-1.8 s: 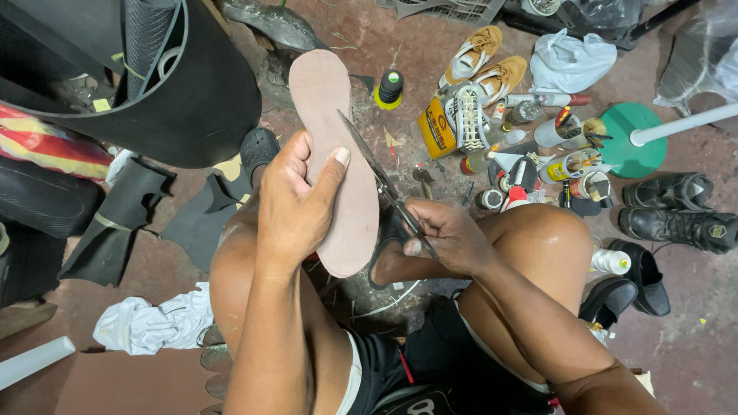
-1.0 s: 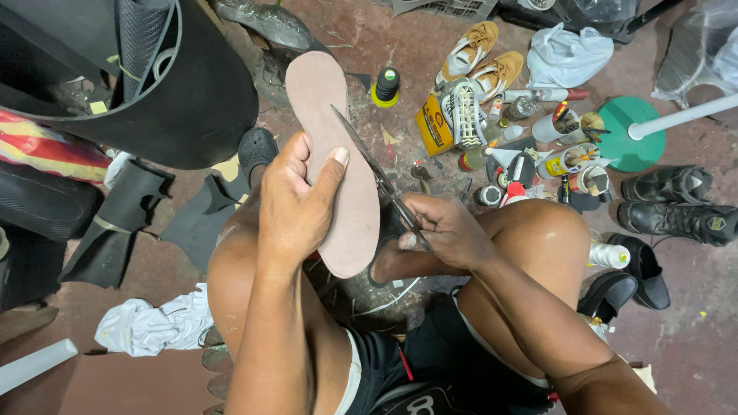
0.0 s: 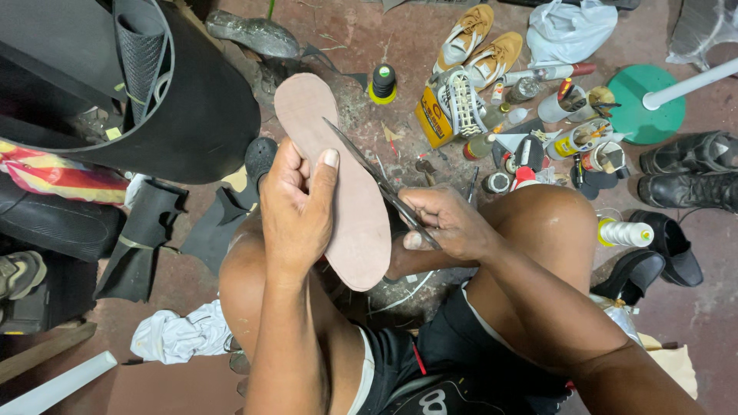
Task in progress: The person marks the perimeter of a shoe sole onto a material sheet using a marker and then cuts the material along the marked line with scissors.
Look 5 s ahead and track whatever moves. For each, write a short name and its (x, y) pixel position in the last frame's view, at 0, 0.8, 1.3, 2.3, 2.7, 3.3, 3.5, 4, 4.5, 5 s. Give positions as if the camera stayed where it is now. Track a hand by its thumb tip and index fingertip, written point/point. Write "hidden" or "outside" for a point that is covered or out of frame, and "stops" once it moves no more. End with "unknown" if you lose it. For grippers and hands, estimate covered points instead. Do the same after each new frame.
pinkish-beige shoe sole cutout: (343, 183) (357, 186) (353, 183) (356, 184) (356, 184) (354, 194) (354, 194) (362, 200) (361, 200) (368, 203)
large metal scissors: (385, 188) (396, 189) (391, 185) (393, 183) (398, 185) (391, 189) (391, 190) (398, 188) stops
left hand: (330, 154)/(333, 142) (348, 156)/(350, 141) (341, 152)/(340, 134) (345, 153)/(344, 133) (345, 155)/(346, 130) (342, 157)/(337, 133) (341, 156)/(338, 130) (350, 157)/(348, 140) (349, 158)/(344, 137) (358, 161)/(353, 143)
right hand: (403, 244)/(416, 228) (409, 242)/(403, 230) (400, 238)/(422, 224) (403, 237)/(428, 225) (413, 232)/(396, 209) (401, 240)/(424, 225) (403, 237)/(422, 226) (411, 245)/(424, 234) (407, 241)/(432, 231) (417, 237)/(408, 228)

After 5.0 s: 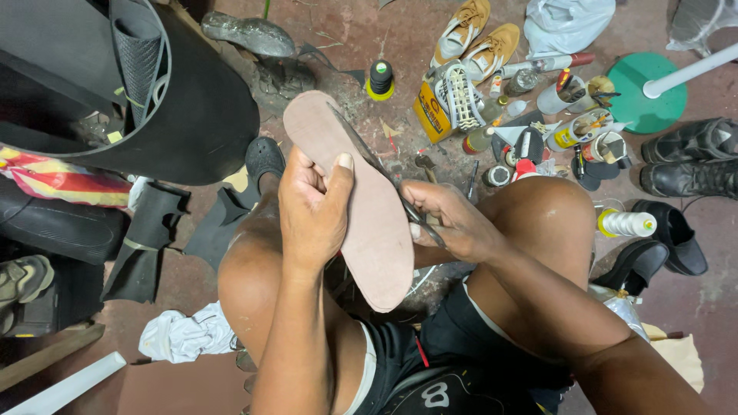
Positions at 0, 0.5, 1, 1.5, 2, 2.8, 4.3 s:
left hand: (347, 159)/(342, 142) (342, 155)/(339, 139) (344, 152)/(344, 145) (338, 149)/(341, 139) (341, 150)/(344, 140) (323, 144)/(319, 120) (335, 151)/(331, 131)
right hand: (409, 232)/(402, 223) (403, 233)/(406, 225) (404, 234)/(397, 221) (406, 232)/(410, 226) (407, 230)/(408, 224) (404, 233)/(374, 198) (420, 242)/(411, 231)

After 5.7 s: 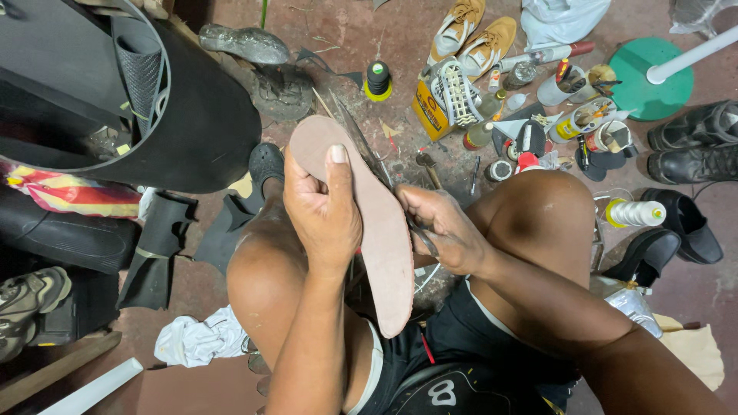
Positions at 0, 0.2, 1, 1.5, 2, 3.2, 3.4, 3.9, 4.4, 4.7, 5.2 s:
pinkish-beige shoe sole cutout: (370, 213) (371, 213) (377, 211) (374, 207) (373, 210) (374, 214) (366, 209) (331, 158) (359, 133) (390, 121) (415, 126)
large metal scissors: (382, 174) (382, 174) (388, 173) (382, 171) (381, 169) (382, 161) (373, 160) (426, 118) (474, 82) (511, 61) (528, 55)
left hand: (336, 152)/(327, 132) (336, 151)/(328, 131) (346, 151)/(340, 144) (342, 149)/(332, 132) (345, 153)/(334, 132) (351, 154)/(342, 131) (338, 153)/(332, 131) (269, 137)/(280, 132) (277, 145)/(290, 129) (309, 151)/(306, 129) (349, 171)/(353, 141)
right hand: (406, 238)/(400, 227) (411, 238)/(410, 228) (415, 236)/(402, 225) (405, 229)/(404, 233) (404, 229)/(404, 231) (404, 226)/(403, 227) (398, 224)/(409, 222) (405, 180)/(401, 152) (443, 130)/(450, 115) (476, 103)/(483, 89) (494, 93)/(499, 80)

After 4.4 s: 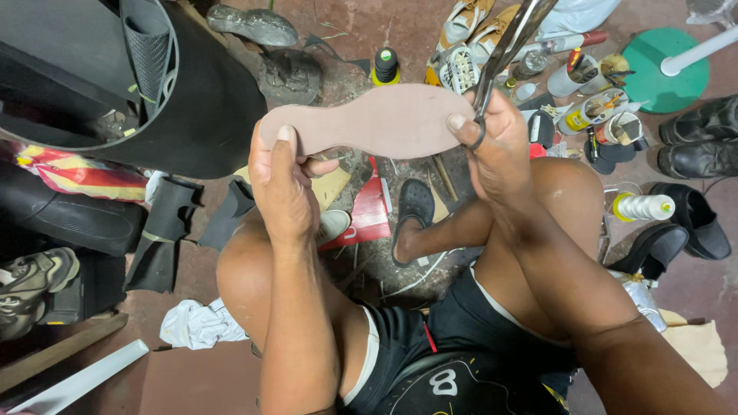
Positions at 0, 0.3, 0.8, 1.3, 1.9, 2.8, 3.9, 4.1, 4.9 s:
pinkish-beige shoe sole cutout: (367, 122) (399, 110) (425, 116) (424, 114) (261, 35) (152, 62) (170, 61) (170, 60) (152, 66)
large metal scissors: (488, 71) (528, 49) (546, 44) (505, 64) (413, 68) (329, 97) (340, 158) (342, 159) (337, 182)
left hand: (283, 132)/(295, 116) (315, 139)/(312, 117) (356, 161)/(360, 130) (380, 149)/(381, 150) (267, 91)/(275, 95) (210, 129)/(215, 128) (227, 135)/(227, 127) (224, 136)/(221, 127) (218, 148)/(211, 140)
right hand: (454, 121)/(461, 106) (490, 93)/(497, 78) (508, 83)/(513, 70) (478, 69)/(485, 55) (420, 126)/(398, 110) (358, 163)/(362, 153) (379, 210)/(373, 210) (374, 215)/(380, 209) (377, 242)/(375, 226)

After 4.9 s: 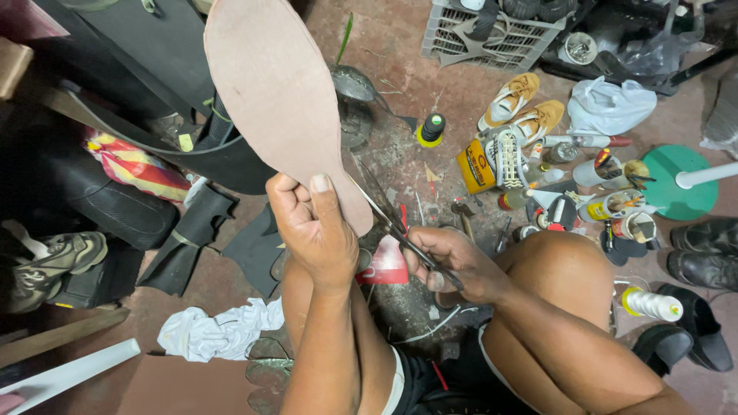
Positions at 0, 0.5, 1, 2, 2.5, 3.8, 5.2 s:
pinkish-beige shoe sole cutout: (288, 110) (310, 117) (320, 116) (323, 116) (325, 118) (321, 115) (326, 135)
large metal scissors: (398, 227) (389, 220) (389, 214) (400, 221) (399, 214) (397, 210) (396, 208)
left hand: (318, 181)/(309, 172) (327, 182)/(320, 172) (334, 176)/(328, 169) (343, 181)/(334, 188) (345, 176)/(339, 177) (344, 174)/(336, 178) (340, 169)/(334, 141)
right hand: (431, 287)/(419, 272) (417, 280)/(416, 266) (413, 280)/(417, 262) (430, 281)/(424, 266) (416, 283)/(432, 260) (416, 274)/(429, 257) (422, 262)/(425, 256)

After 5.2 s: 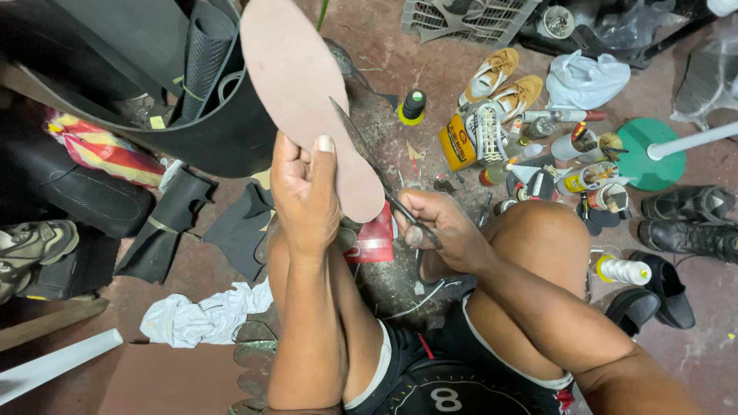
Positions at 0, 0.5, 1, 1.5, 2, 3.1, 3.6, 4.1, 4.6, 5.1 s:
pinkish-beige shoe sole cutout: (309, 106) (314, 102) (299, 102) (311, 110) (311, 108) (307, 104) (313, 108) (313, 116) (309, 129) (304, 130)
large metal scissors: (383, 184) (394, 188) (389, 187) (394, 191) (396, 190) (395, 178) (395, 174) (390, 173) (386, 168) (384, 165)
left hand: (324, 142)/(317, 113) (339, 149)/(324, 119) (330, 149)/(308, 114) (338, 152)/(329, 126) (339, 151)/(328, 123) (342, 146)/(331, 120) (348, 153)/(339, 127) (329, 137)/(323, 114) (338, 149)/(346, 148) (335, 149)/(338, 142)
right hand: (410, 238)/(413, 233) (416, 247)/(423, 233) (409, 248)/(418, 235) (417, 248)/(419, 240) (412, 248)/(425, 234) (417, 238)/(414, 234) (410, 240)/(398, 227) (408, 248)/(389, 217) (412, 247)/(387, 210) (407, 247)/(385, 210)

